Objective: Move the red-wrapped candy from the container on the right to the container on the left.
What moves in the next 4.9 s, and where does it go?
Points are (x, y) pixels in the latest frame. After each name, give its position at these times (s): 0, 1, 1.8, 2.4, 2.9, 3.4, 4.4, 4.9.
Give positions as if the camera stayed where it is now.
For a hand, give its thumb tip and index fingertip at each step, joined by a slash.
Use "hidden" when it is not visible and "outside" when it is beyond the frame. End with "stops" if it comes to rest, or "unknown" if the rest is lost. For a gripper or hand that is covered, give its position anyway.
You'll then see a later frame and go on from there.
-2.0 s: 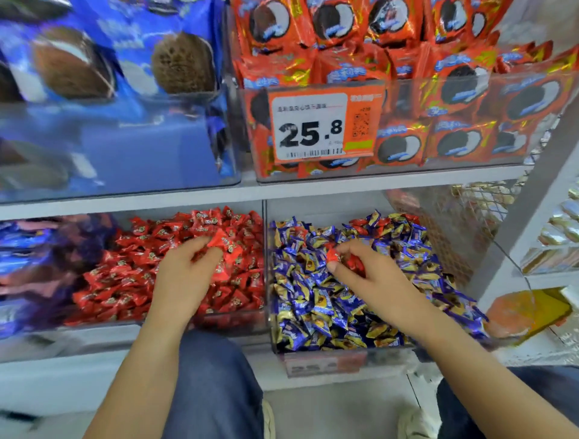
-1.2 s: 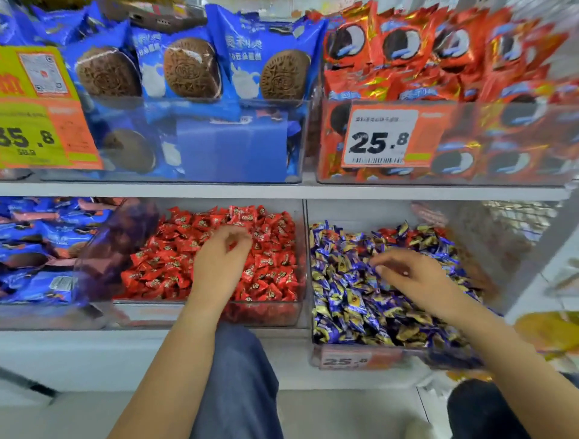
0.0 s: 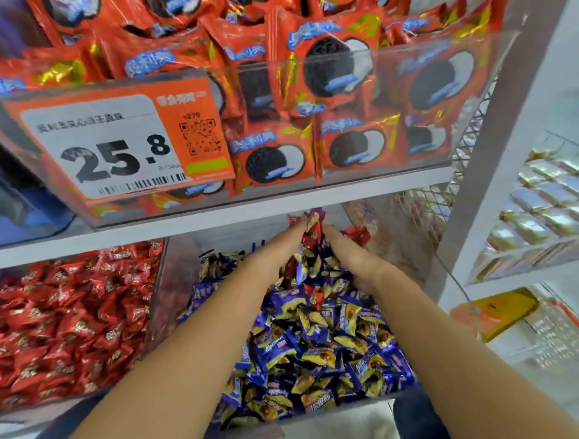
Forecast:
bunch of red-wrapped candies: hidden (255, 288) (240, 269) (219, 285) (283, 383) (267, 329) (254, 311) (248, 303)
bunch of red-wrapped candies: hidden hidden (322, 269) (310, 372) (343, 297) (365, 257) (349, 276) (341, 286)
left hand: (319, 207)/(307, 224) (233, 279)/(251, 264) (253, 271)/(255, 261) (244, 283)/(235, 281) (295, 397)/(299, 355) (281, 335)/(299, 319) (282, 258)/(299, 245) (243, 306)/(288, 260)
right hand: (320, 218)/(317, 226) (348, 288)/(334, 268) (320, 271)/(300, 260) (286, 386)/(256, 349) (323, 294)/(347, 303) (348, 260)/(355, 251) (314, 260)/(300, 254) (338, 302)/(299, 261)

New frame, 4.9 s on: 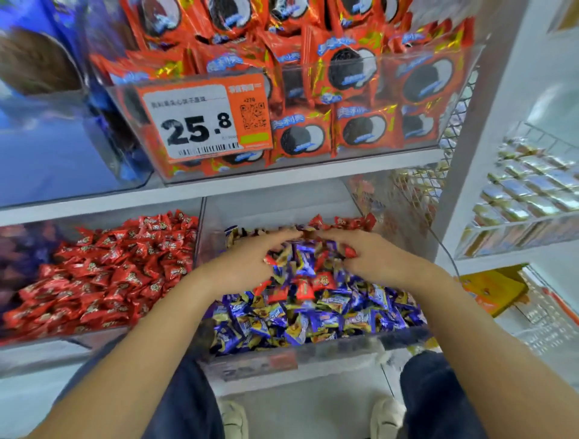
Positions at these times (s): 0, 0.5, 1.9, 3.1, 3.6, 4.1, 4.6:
bunch of red-wrapped candies: (271, 260) (273, 282) (274, 267) (305, 230) (291, 228) (273, 225) (90, 257)
bunch of red-wrapped candies: (347, 251) (344, 269) (322, 236) (352, 235) (351, 250) (332, 238) (194, 266)
left hand: (266, 264)/(304, 228) (286, 291)/(287, 265) (288, 274)/(280, 266) (314, 230)/(303, 239) (328, 260)/(317, 249) (284, 215)/(292, 214) (116, 255)/(125, 248)
right hand: (344, 263)/(313, 230) (324, 270)/(318, 256) (317, 238)/(321, 230) (342, 241)/(358, 238) (344, 252)/(360, 259) (323, 225)/(323, 234) (183, 255)/(181, 260)

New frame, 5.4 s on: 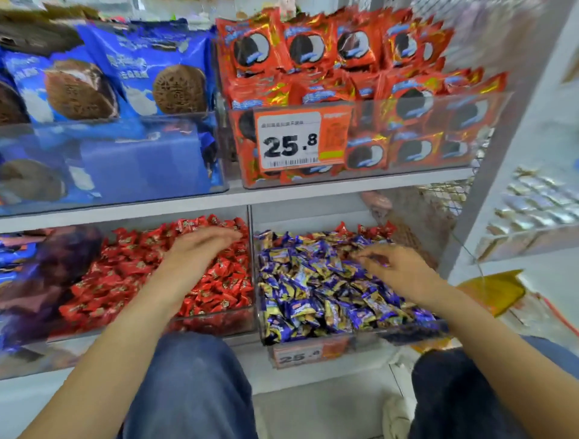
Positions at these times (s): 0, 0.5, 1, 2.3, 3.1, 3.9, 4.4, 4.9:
bunch of red-wrapped candies: hidden hidden hidden hidden (338, 239) (310, 271) (308, 257) (309, 277)
bunch of red-wrapped candies: hidden hidden hidden hidden (372, 276) (378, 280) (397, 252) (389, 279)
left hand: (229, 238)/(246, 235) (290, 211)/(274, 227) (301, 218)/(298, 225) (312, 239)/(327, 240) (354, 239)/(338, 231) (315, 258)/(322, 260) (316, 259)/(314, 251) (314, 276)/(311, 259)
right hand: (359, 259)/(353, 260) (384, 214)/(384, 229) (370, 209)/(362, 218) (342, 260)/(330, 251) (373, 292)/(351, 250) (384, 287)/(351, 262) (387, 259)/(391, 255) (373, 293)/(381, 276)

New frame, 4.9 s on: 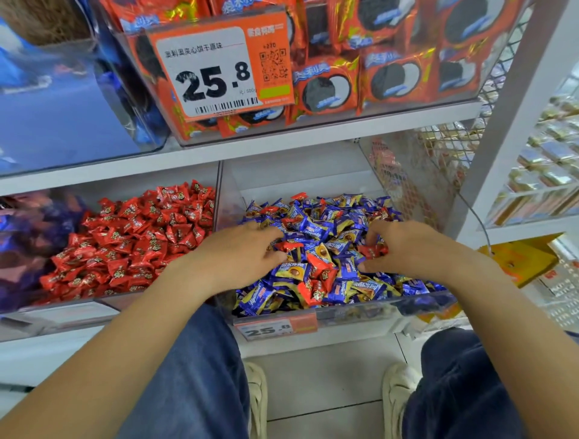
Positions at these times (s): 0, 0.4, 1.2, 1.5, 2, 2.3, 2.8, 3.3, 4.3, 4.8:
bunch of red-wrapped candies: (282, 246) (274, 237) (254, 216) (252, 231) (285, 241) (285, 228) (304, 274) (277, 255) (103, 219) hidden
bunch of red-wrapped candies: (374, 248) (370, 237) (349, 244) (325, 262) (354, 246) (337, 268) (336, 284) (320, 256) (155, 214) hidden
left hand: (285, 246)/(288, 226) (299, 247)/(300, 231) (277, 208)/(276, 215) (259, 192)/(280, 212) (289, 241)/(279, 231) (289, 232)/(308, 211) (313, 279)/(320, 269) (290, 253)/(299, 250) (126, 225)/(117, 204) (234, 215)/(235, 199)
right hand: (354, 263)/(368, 245) (347, 234)/(340, 242) (319, 254)/(331, 254) (304, 269)/(311, 261) (339, 253)/(338, 247) (324, 286)/(313, 256) (326, 292)/(308, 271) (311, 258)/(306, 239) (147, 231)/(154, 191) (310, 217)/(314, 195)

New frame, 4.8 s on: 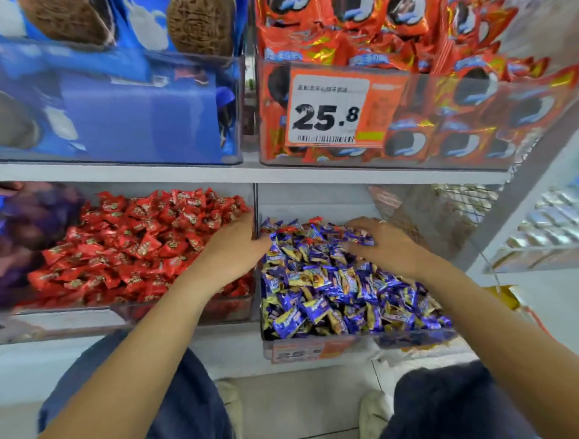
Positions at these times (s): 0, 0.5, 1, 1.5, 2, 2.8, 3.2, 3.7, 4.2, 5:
bunch of red-wrapped candies: hidden hidden hidden hidden (362, 247) (271, 232) (329, 252) (381, 260) (383, 261) (427, 238)
left hand: (272, 233)/(270, 217) (270, 230)/(263, 193) (269, 231)/(271, 207) (268, 231)/(271, 209) (269, 231)/(271, 209) (268, 230)/(261, 202) (268, 234)/(267, 208) (272, 225)/(263, 206) (368, 271)/(363, 254) (382, 259)/(375, 246)
right hand: (342, 245)/(342, 223) (280, 245)/(280, 219) (280, 247)/(272, 236) (338, 276)/(327, 259) (345, 250)/(339, 243) (273, 246)/(260, 230) (324, 258)/(307, 249) (392, 262)/(374, 264) (375, 265)/(367, 255) (422, 244)/(422, 229)

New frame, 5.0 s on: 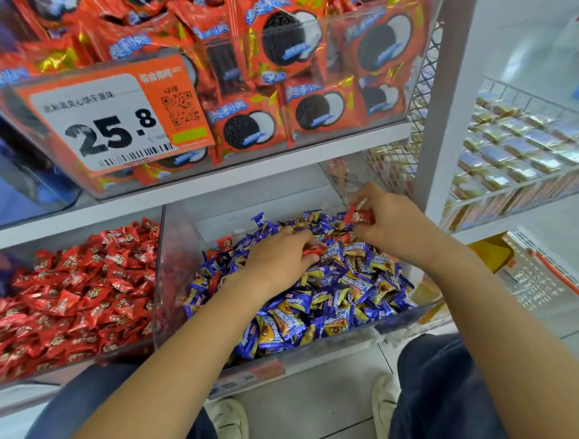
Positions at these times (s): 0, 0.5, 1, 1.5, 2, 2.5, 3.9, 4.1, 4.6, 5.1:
bunch of red-wrapped candies: (359, 216) (350, 221) (342, 226) (304, 238) (217, 278) (224, 224) (217, 237) (200, 233) (100, 271) hidden
bunch of red-wrapped candies: (313, 251) (278, 236) (293, 242) (203, 236) (138, 257) (111, 254) hidden hidden hidden hidden
left hand: (320, 250)/(315, 237) (289, 233)/(278, 239) (296, 243)/(302, 228) (206, 238)/(203, 218) (157, 250)/(153, 242) (120, 245)/(114, 231) (158, 255)/(159, 232) (143, 251)/(146, 233) (53, 286)/(63, 272) (172, 269)/(173, 239)
right hand: (355, 224)/(351, 207) (351, 232)/(342, 230) (337, 233)/(337, 226) (293, 250)/(285, 248) (207, 298)/(227, 280) (220, 236)/(219, 231) (207, 245)/(221, 244) (183, 244)/(196, 242) (83, 285)/(82, 253) (248, 309)/(259, 267)

